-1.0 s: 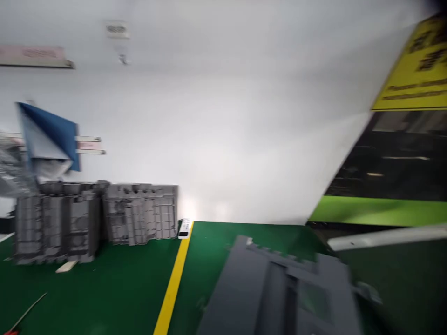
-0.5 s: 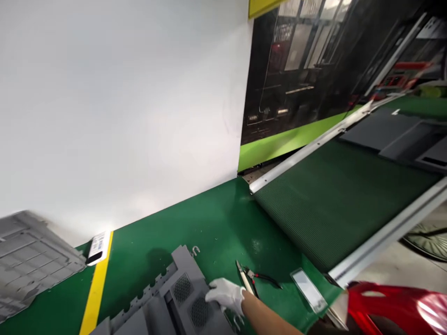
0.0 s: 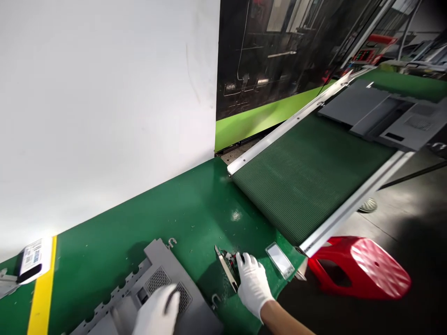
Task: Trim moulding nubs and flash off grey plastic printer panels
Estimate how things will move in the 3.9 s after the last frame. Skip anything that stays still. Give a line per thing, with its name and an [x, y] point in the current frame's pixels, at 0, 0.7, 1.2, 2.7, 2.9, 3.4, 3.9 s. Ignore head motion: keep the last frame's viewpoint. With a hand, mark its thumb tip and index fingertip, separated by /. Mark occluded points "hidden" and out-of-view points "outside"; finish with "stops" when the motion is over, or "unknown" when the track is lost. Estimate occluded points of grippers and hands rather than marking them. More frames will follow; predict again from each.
grey plastic printer panel: [143, 312] outside stops
red and black side cutters: [234, 263] [236, 323] [233, 320] [229, 309] stops
left hand: [180, 293]/[180, 283] [225, 294]/[218, 301] [225, 295]/[222, 297] [224, 295]/[220, 298] stops
right hand: [248, 287]/[239, 254] outside/[240, 331] outside/[240, 333] [225, 316]/[236, 328] stops

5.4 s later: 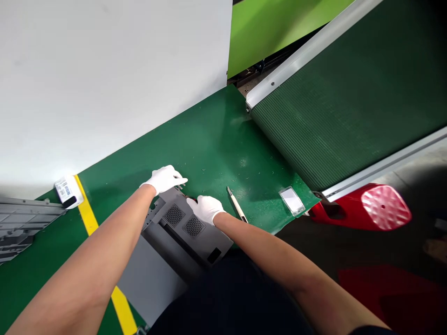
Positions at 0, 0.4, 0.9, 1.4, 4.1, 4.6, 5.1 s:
red and black side cutters: [190, 197] [185, 194] [185, 194] [184, 192] [229, 214] [216, 289] [185, 305]
left hand: [188, 180]/[181, 185] [187, 181]/[182, 187] [188, 181]/[183, 186] [188, 180]/[183, 186] [151, 324]/[154, 319] [157, 294]/[162, 288] [188, 315]/[197, 319]
right hand: [188, 199]/[197, 207] [184, 196]/[194, 204] [184, 195]/[195, 203] [183, 194]/[193, 203] [222, 218]/[224, 218] [222, 311]/[215, 303] [193, 330]/[192, 315]

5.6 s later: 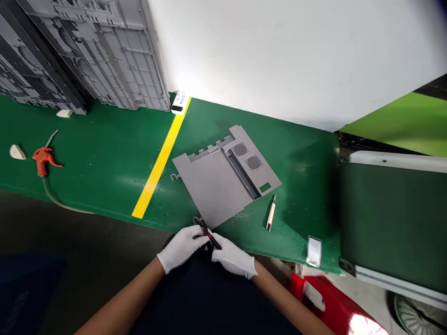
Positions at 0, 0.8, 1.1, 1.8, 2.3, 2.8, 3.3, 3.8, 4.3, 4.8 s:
red and black side cutters: [210, 236] [211, 235] [209, 235] [210, 235] [208, 233] [208, 231] [207, 230] [210, 228] [207, 226] [207, 225]
left hand: [211, 236]/[215, 237] [198, 220]/[193, 226] stops
right hand: [215, 258]/[206, 248] [210, 251]/[207, 241] [208, 251]/[206, 242] [208, 246]/[206, 241] [203, 233]/[205, 239] [204, 232]/[205, 238] [202, 229]/[204, 238] [205, 232]/[206, 239] [203, 227]/[205, 233] [202, 227]/[203, 233]

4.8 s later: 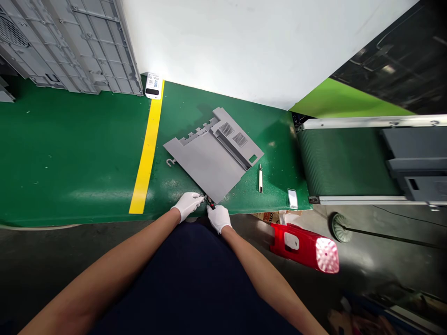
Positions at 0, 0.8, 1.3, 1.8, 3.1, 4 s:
red and black side cutters: [211, 203] [190, 190] [182, 173] [181, 173] [182, 173] [184, 200]
left hand: [206, 198]/[202, 202] [167, 162]/[168, 172] [172, 162]/[170, 166] [170, 163]/[169, 168] [170, 164]/[167, 169] [166, 141]/[153, 148]
right hand: [208, 205]/[208, 212] [186, 197]/[188, 201] [178, 180]/[179, 183] [178, 179]/[180, 184] [179, 174]/[183, 183] [179, 199]/[178, 208]

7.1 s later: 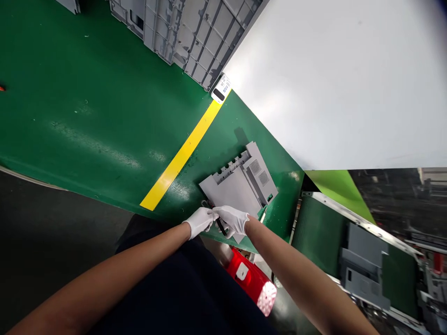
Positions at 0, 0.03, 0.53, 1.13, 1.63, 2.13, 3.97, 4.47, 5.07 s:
grey plastic printer panel: [240, 189] [240, 189] [240, 189] [240, 189] [240, 189] [240, 189] [253, 175] [253, 188] [253, 211]
red and black side cutters: [221, 224] [221, 224] [223, 226] [215, 213] [213, 229] hidden [276, 219] stops
bunch of grey plastic offcuts: hidden hidden hidden hidden [187, 215] [217, 223] hidden hidden hidden
left hand: [221, 215]/[215, 221] [221, 216]/[214, 222] [206, 204]/[202, 212] [204, 205]/[202, 209] [190, 212]/[195, 212] [228, 222]/[222, 220] [247, 228]/[239, 227] unknown
right hand: [213, 216]/[216, 221] [213, 216]/[215, 221] [212, 223]/[212, 222] [208, 221]/[211, 222] [210, 236]/[211, 236] unknown

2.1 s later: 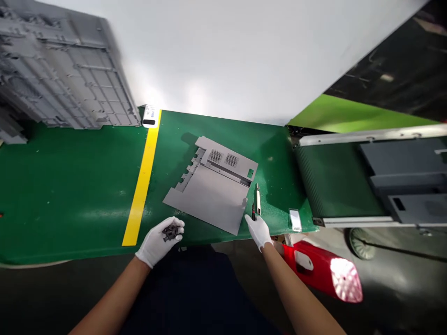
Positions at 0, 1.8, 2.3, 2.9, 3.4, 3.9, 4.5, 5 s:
grey plastic printer panel: [212, 184] [220, 165] [217, 178] [212, 201] [222, 194] [241, 199] [244, 199] [261, 204]
cream utility knife: [258, 199] [258, 199] [258, 199] [255, 196] [255, 203] [256, 206] [301, 203] [284, 211]
left hand: [181, 225]/[180, 226] [238, 217]/[234, 220] unknown

